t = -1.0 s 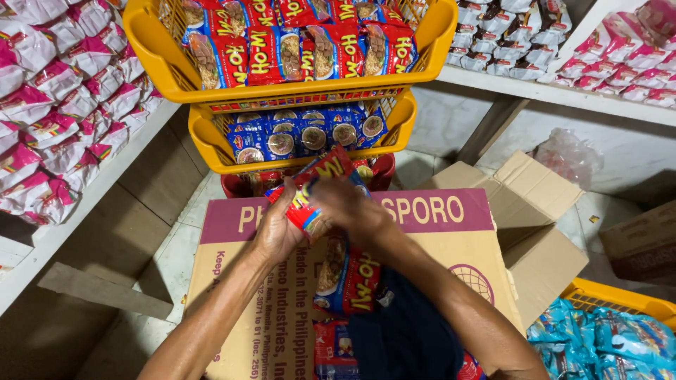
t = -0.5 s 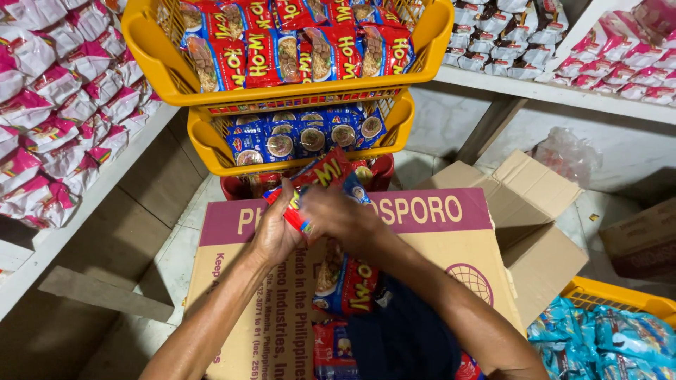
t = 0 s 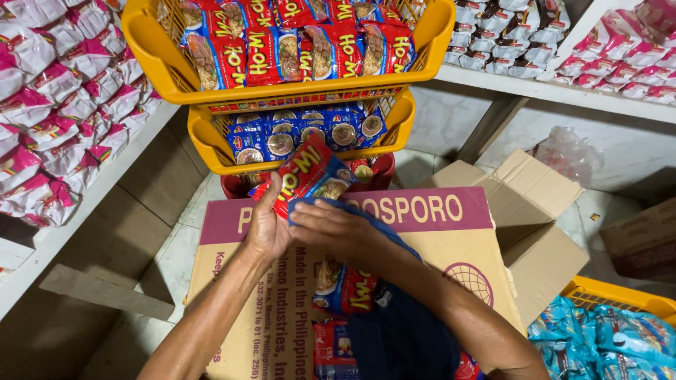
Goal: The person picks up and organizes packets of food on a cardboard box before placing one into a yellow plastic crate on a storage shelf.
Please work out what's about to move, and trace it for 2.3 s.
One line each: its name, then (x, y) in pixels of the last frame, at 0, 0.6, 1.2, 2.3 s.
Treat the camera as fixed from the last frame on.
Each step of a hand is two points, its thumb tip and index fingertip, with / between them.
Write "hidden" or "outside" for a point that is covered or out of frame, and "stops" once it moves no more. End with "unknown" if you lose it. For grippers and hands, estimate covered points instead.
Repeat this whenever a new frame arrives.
red and blue Ho-Mi noodle packet: (306, 179) (304, 177) (321, 187) (311, 208)
left hand: (272, 170)/(303, 172) (276, 173)/(297, 170) (291, 180)/(313, 158) (313, 203)/(314, 195)
right hand: (316, 233)/(288, 227) (317, 226)/(296, 207) (353, 182)/(340, 168) (333, 203)/(310, 192)

